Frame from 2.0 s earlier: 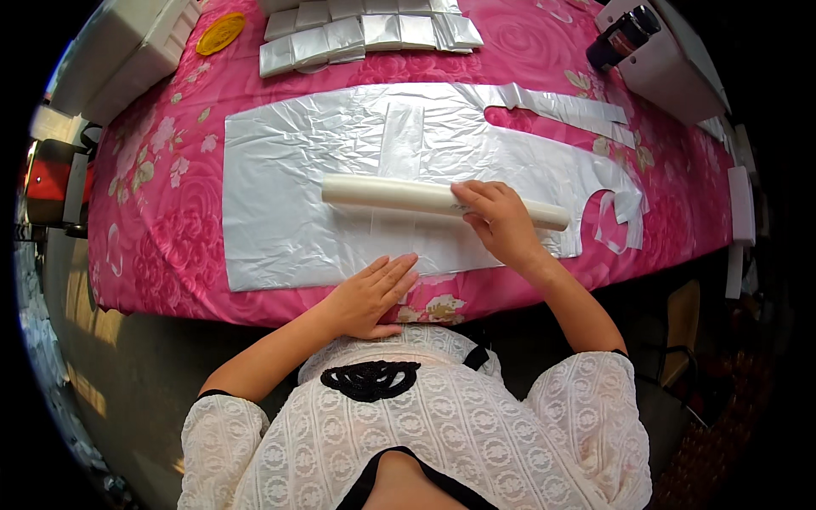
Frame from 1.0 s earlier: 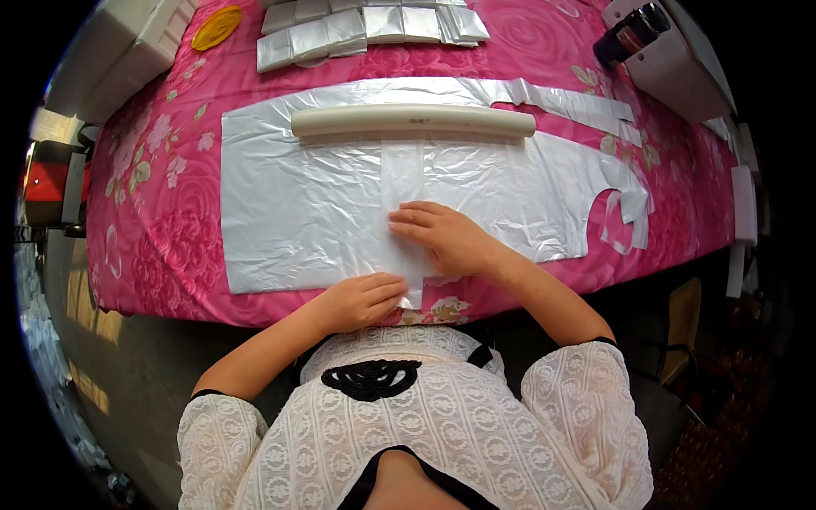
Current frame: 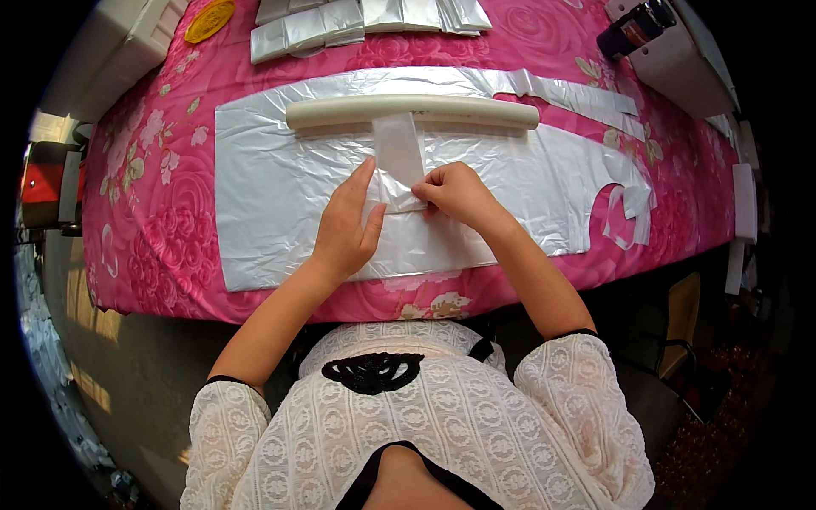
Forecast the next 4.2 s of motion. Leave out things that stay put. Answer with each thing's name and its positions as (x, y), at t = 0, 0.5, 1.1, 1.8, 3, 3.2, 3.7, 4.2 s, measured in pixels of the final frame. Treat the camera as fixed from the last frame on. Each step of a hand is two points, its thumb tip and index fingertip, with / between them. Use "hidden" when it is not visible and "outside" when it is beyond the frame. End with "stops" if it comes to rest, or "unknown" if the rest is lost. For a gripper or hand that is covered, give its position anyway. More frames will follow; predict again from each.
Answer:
folded white plastic apron: (402, 172) (403, 172) (409, 193) (402, 188) hidden hidden (502, 39) (509, 40)
left hand: (385, 209)/(373, 161) (409, 253)/(403, 197) (395, 255)/(402, 238) (383, 198)/(359, 167) (324, 313)/(335, 317) (323, 322)/(328, 314) (350, 327)/(363, 264) outside
right hand: (417, 189)/(421, 197) (419, 206)/(409, 171) (435, 219)/(409, 208) (420, 189)/(430, 206) (320, 275)/(318, 225) (303, 334)/(289, 303) (515, 42)/(511, 43) (459, 131)/(454, 99)

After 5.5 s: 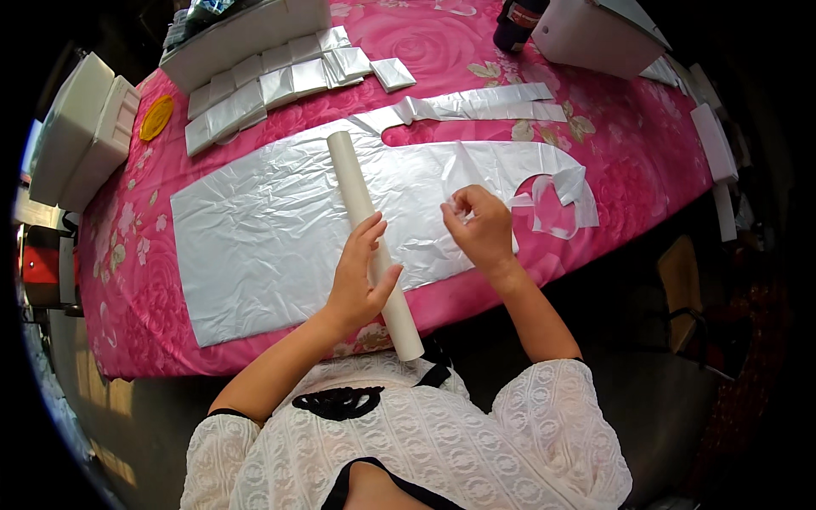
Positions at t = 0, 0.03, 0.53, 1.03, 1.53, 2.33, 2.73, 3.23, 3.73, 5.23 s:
white plastic pipe: (374, 242) (374, 242) (371, 244) (398, 234) (397, 233) (394, 230) (394, 230) (394, 230) (394, 230) (207, 294)
white plastic apron: (395, 217) (394, 216) (337, 235) (327, 232) (312, 231) (324, 216) (322, 216) (295, 207) (252, 243) (185, 253)
left hand: (397, 266)/(382, 220) (397, 264)/(382, 221) (251, 268)/(255, 266) (217, 268)/(220, 266) (375, 251)/(371, 205) (384, 255)/(372, 209) (387, 255)/(375, 209) (362, 265)/(343, 219) (295, 339)/(285, 301) (251, 366)/(232, 350)
right hand: (449, 210)/(460, 208) (423, 227)/(435, 224) (399, 341)/(428, 328) (422, 326)/(443, 325) (422, 327)/(441, 328) (409, 99)/(400, 101) (562, 47)/(546, 40) (226, 287)/(208, 227) (288, 289)/(261, 254) (191, 288)/(177, 252)

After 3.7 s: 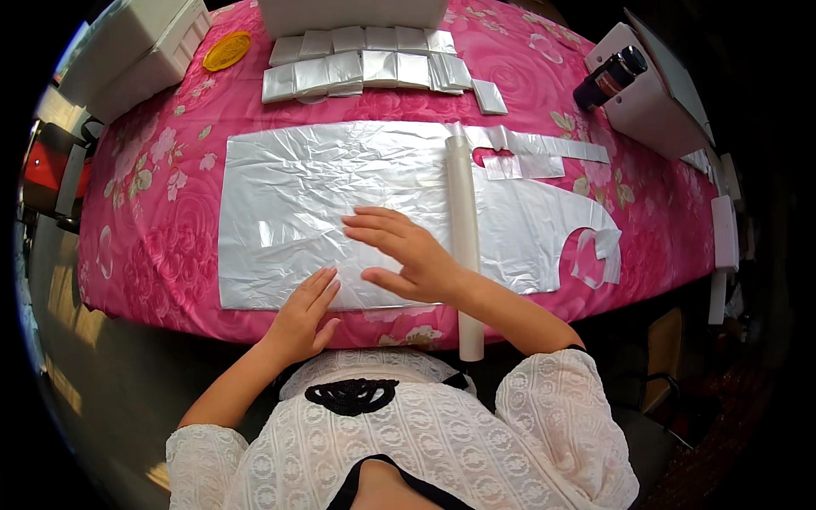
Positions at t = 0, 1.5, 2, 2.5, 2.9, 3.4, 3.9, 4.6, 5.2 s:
white plastic pipe: (465, 242) (245, 251) (289, 205) (333, 225) (331, 273) (321, 294) (319, 303) (294, 355) (359, 279)
white plastic apron: (338, 217) (234, 201) (280, 169) (337, 182) (342, 249) (334, 267) (342, 265) (400, 201) (390, 206)
left hand: (334, 322)/(338, 283) (270, 338)/(249, 316) (304, 330)/(304, 305) (312, 320)/(343, 311) (298, 312)/(327, 329) (299, 354)/(313, 354) (298, 360)/(310, 358) (268, 415)/(274, 405) (270, 306)/(270, 279)
right hand: (364, 274)/(346, 231) (224, 240)/(221, 197) (251, 194)/(271, 172) (304, 216)/(318, 194) (348, 193)/(357, 189) (381, 181)/(383, 184) (403, 176)/(407, 182) (453, 133)/(455, 141) (432, 144)/(433, 149)

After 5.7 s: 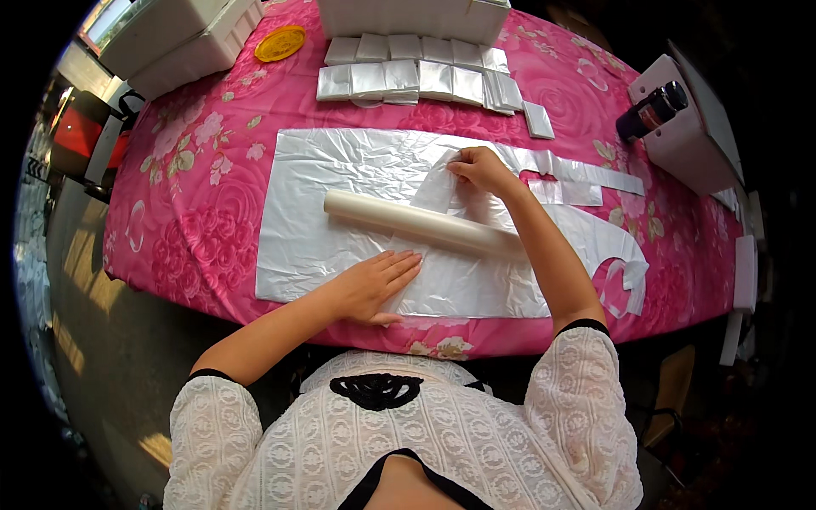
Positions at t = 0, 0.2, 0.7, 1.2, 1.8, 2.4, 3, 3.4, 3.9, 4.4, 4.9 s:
white plastic pipe: (430, 226) (430, 226) (466, 224) (450, 264) (439, 198) (450, 197) (429, 199) (423, 184) stops
white plastic apron: (428, 201) (416, 237) (416, 240) (415, 230) (416, 249) (418, 253) (417, 253) (417, 258) (415, 258) (412, 263) (415, 275)
left hand: (400, 321)/(418, 267) (403, 333)/(414, 277) (414, 341)/(423, 285) (422, 345)/(432, 295) (417, 344)/(439, 310) (416, 354)/(443, 322) (414, 345)/(442, 330) (402, 344)/(425, 326) (406, 340)/(420, 327) (396, 338)/(415, 320) (397, 299)/(412, 273)
right hand: (448, 167)/(450, 170) (454, 153)/(456, 151) (480, 241)/(478, 212) (470, 275)/(461, 249) (457, 207)/(445, 183) (466, 210)/(455, 186) (450, 206)/(435, 182) (453, 225)/(426, 199) (437, 296)/(412, 275) (436, 295)/(419, 278) (437, 291)/(428, 280)

